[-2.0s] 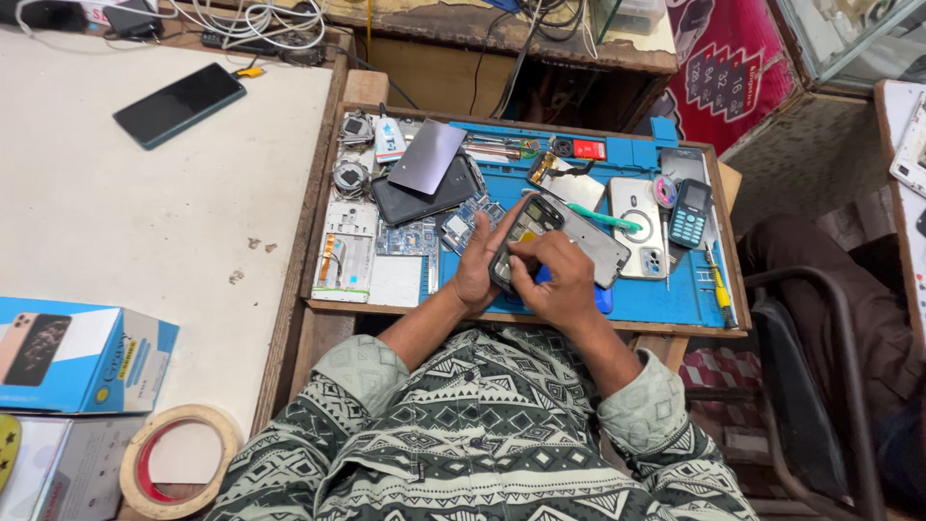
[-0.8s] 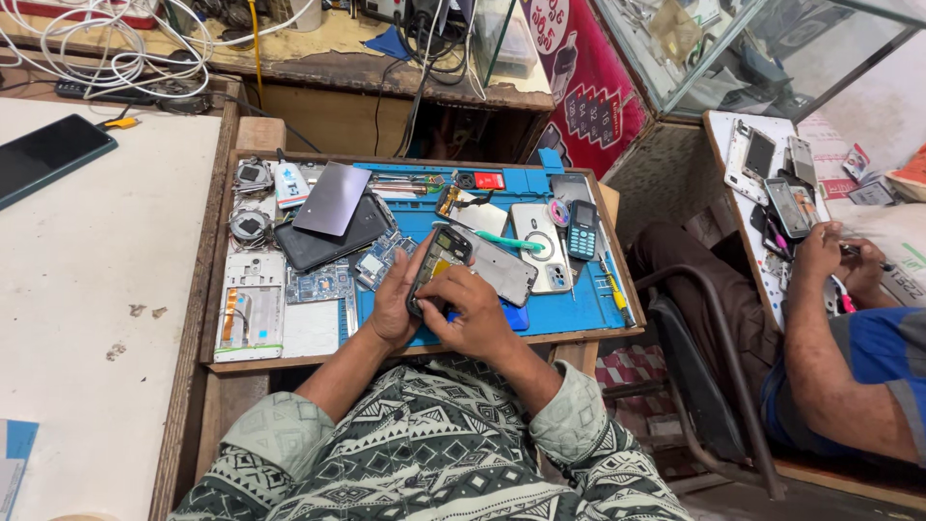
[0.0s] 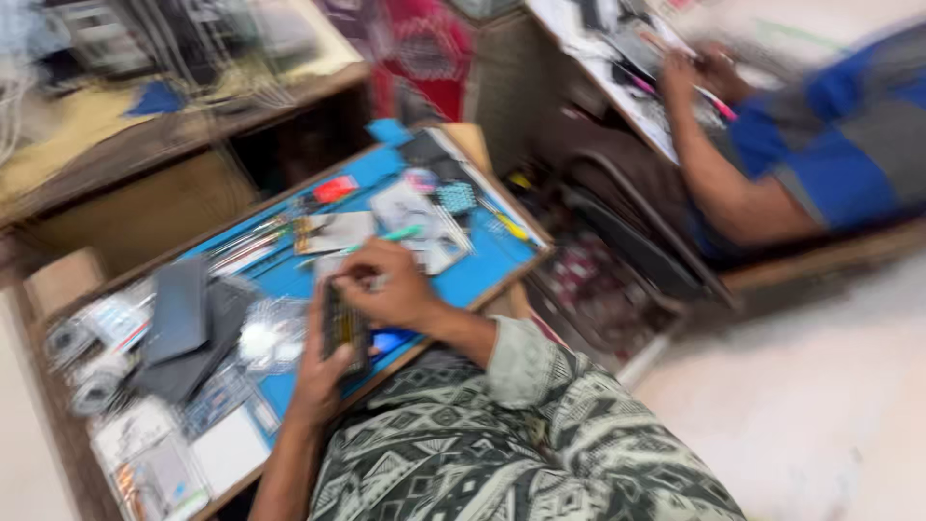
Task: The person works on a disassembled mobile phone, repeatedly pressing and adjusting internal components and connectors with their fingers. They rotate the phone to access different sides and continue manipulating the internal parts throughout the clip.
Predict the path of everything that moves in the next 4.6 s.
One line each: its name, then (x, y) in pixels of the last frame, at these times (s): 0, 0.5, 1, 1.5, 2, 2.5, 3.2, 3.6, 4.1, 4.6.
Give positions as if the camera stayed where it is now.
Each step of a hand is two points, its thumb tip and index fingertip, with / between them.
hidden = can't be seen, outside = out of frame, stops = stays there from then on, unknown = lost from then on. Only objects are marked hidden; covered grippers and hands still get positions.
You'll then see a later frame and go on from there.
disassembled black phone with yellow tape: (343, 326) (351, 330) (350, 331) (340, 326) (337, 324) (329, 330) (332, 336) (327, 338) stops
left hand: (351, 346)/(328, 277) (344, 330)/(336, 277) (332, 310)/(342, 276) (299, 311)/(336, 273) (280, 313)/(329, 268) (259, 319)/(310, 275) (258, 318)/(333, 277) (253, 321)/(335, 285) (257, 318)/(334, 289) (245, 325)/(329, 289)
right hand: (344, 283)/(346, 272) (350, 280)/(358, 270) (350, 286)/(354, 278) (347, 289)/(347, 279) (350, 280)/(352, 271) (353, 284)/(353, 277) (352, 282)/(345, 279) (351, 285)/(345, 281) (349, 286)/(344, 284) (357, 268)/(356, 265)

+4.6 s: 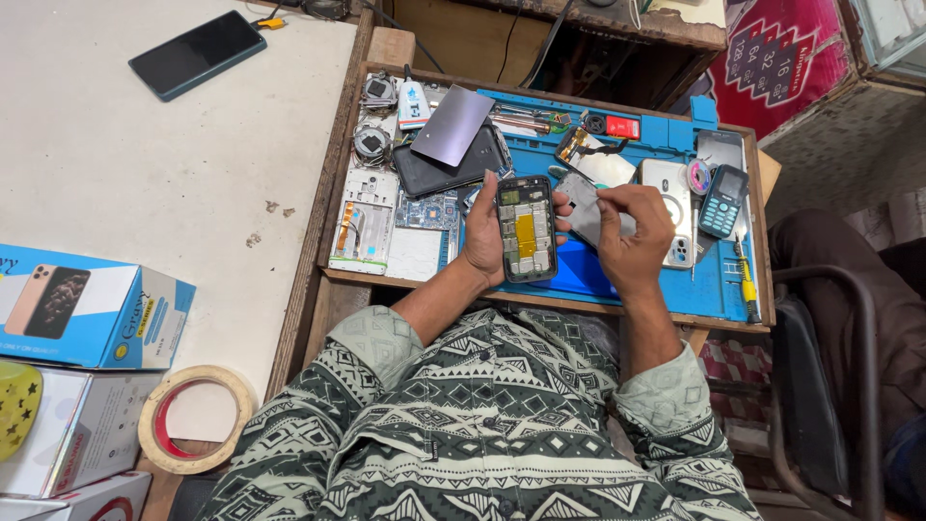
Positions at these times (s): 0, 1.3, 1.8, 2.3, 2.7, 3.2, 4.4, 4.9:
disassembled black phone with yellow tape: (527, 230) (533, 222) (558, 231) (562, 235) (563, 239) (556, 231) (548, 236) (550, 238)
left hand: (483, 173)/(559, 196) (486, 174)/(552, 181) (532, 189)/(573, 190) (537, 192)/(576, 197) (536, 192)/(574, 199) (520, 184)/(571, 197) (526, 190)/(575, 192) (526, 192)/(574, 195)
right hand: (602, 197)/(604, 193) (590, 209)/(587, 193) (592, 210)/(588, 195) (588, 208)/(584, 194) (586, 206)/(588, 192) (579, 201)/(582, 190) (560, 211)/(562, 199) (567, 207)/(568, 197)

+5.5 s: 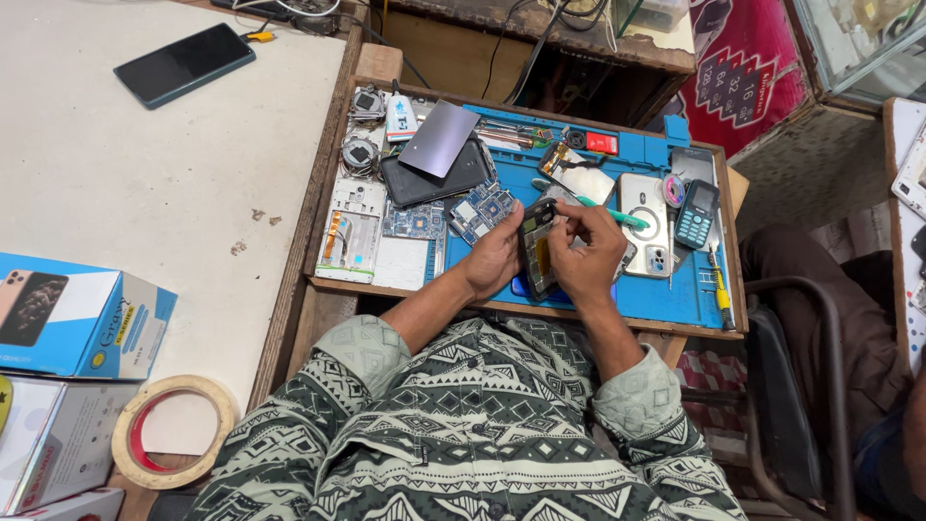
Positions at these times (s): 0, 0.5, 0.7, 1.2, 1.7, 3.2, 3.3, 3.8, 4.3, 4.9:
right hand: (559, 218)/(560, 206) (552, 224)/(555, 213) (559, 220)/(562, 211) (560, 218)/(562, 204) (558, 219)/(562, 205) (548, 221)/(551, 216) (550, 221)/(553, 216) (555, 215)/(560, 213) (524, 234)/(530, 223) (531, 231)/(536, 219)

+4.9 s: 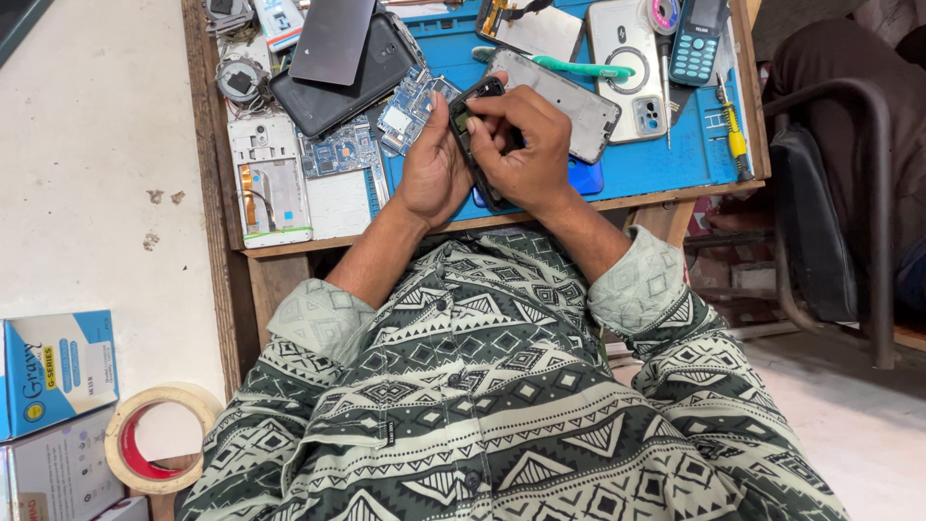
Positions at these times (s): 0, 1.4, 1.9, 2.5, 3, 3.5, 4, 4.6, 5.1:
disassembled black phone with yellow tape: (483, 145) (478, 156) (482, 162) (478, 167) (480, 166) (482, 169) (485, 172) (484, 173) (469, 165)
left hand: (432, 92)/(501, 78) (420, 93)/(493, 86) (452, 100)/(500, 99) (453, 96)/(499, 91) (455, 97)/(498, 93) (461, 108)/(493, 87) (466, 109)/(495, 102) (463, 111)/(484, 99) (452, 103)/(468, 88)
right hand: (473, 122)/(474, 105) (514, 92)/(515, 80) (529, 87)/(532, 79) (529, 89)/(532, 77) (513, 99)/(511, 93) (507, 104)/(509, 97) (508, 105)/(511, 100) (505, 108)/(510, 101) (500, 99)/(506, 90)

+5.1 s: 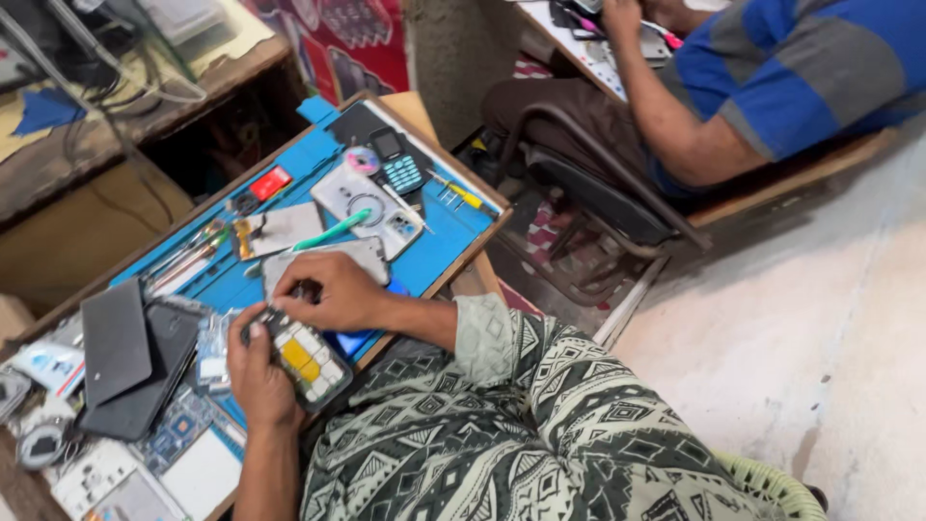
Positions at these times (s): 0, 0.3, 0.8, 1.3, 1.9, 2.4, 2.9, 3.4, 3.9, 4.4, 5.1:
disassembled black phone with yellow tape: (299, 357) (303, 369) (307, 378) (312, 367) (313, 347) (309, 347) (313, 350) stops
left hand: (258, 325)/(265, 306) (255, 319)/(267, 303) (258, 347)/(275, 323) (269, 337)/(281, 319) (272, 323)/(265, 297) (272, 324)/(271, 298) (276, 327)/(278, 303) (273, 328)/(281, 305) (280, 326)/(285, 305) (270, 329)/(285, 309) (274, 325)/(293, 314)
right hand: (284, 303)/(287, 293) (274, 313)/(277, 305) (289, 324)/(306, 319) (291, 315)/(303, 307) (293, 294)/(305, 297) (290, 293)/(304, 294) (295, 296)/(309, 296) (296, 295)/(310, 296) (304, 292)/(317, 293) (305, 295)/(317, 296) (300, 300)/(309, 299)

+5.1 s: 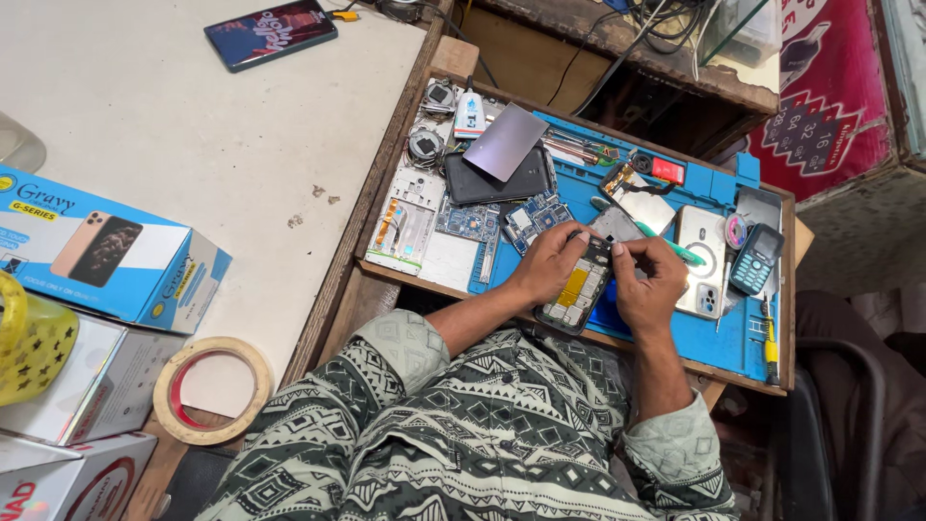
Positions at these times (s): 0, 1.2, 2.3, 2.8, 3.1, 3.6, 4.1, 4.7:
disassembled black phone with yellow tape: (577, 284) (580, 277) (584, 277) (587, 277) (586, 278) (590, 277) (600, 277) (598, 276)

